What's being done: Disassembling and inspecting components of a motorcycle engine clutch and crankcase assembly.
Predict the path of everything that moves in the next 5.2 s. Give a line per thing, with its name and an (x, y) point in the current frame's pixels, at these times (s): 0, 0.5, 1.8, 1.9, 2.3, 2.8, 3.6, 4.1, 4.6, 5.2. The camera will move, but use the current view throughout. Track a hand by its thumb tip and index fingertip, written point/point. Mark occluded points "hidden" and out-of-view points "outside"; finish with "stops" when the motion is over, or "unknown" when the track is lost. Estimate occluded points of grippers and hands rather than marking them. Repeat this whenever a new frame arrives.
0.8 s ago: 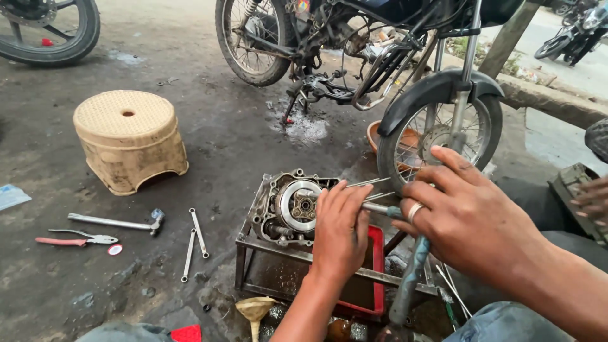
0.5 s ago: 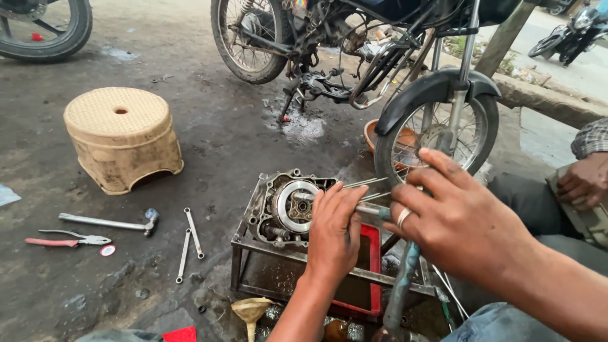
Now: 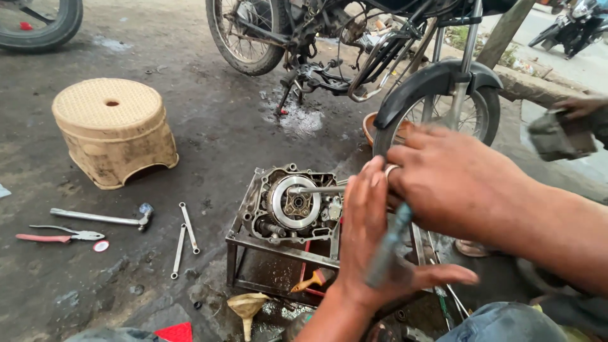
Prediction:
T-handle socket wrench with blue grip: (391, 198) (389, 215) (385, 239) (382, 238) (399, 241) (408, 248) (410, 229) (413, 227) (412, 213) (412, 211)
left hand: (469, 282)/(377, 176) (433, 210)/(413, 169) (383, 225)/(381, 201) (390, 237)/(371, 186) (471, 328)/(419, 225) (436, 265)/(392, 217) (400, 220)/(402, 194) (402, 223)/(407, 194) (494, 296)/(431, 199) (486, 294)/(435, 201)
right hand: (410, 197)/(408, 181) (410, 230)/(419, 213) (414, 261)/(400, 235) (418, 256)/(397, 233) (413, 255)/(409, 243) (416, 264)/(423, 248) (427, 246)/(437, 229) (423, 240)/(438, 226) (453, 235)/(440, 216) (450, 232)/(435, 201)

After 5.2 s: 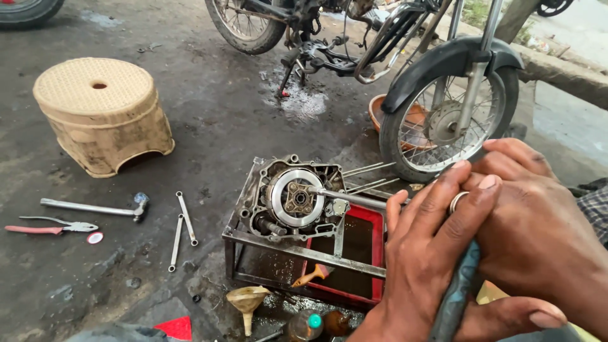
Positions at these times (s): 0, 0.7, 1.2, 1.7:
T-handle socket wrench with blue grip: (432, 215) (400, 217) (402, 208) (409, 209)
left hand: (521, 314)/(464, 207) (423, 247)/(381, 174) (421, 236)/(381, 171) (429, 245)/(385, 179)
right hand: (474, 237)/(458, 203) (432, 235)/(424, 214) (420, 225)/(428, 206) (426, 226)/(436, 201)

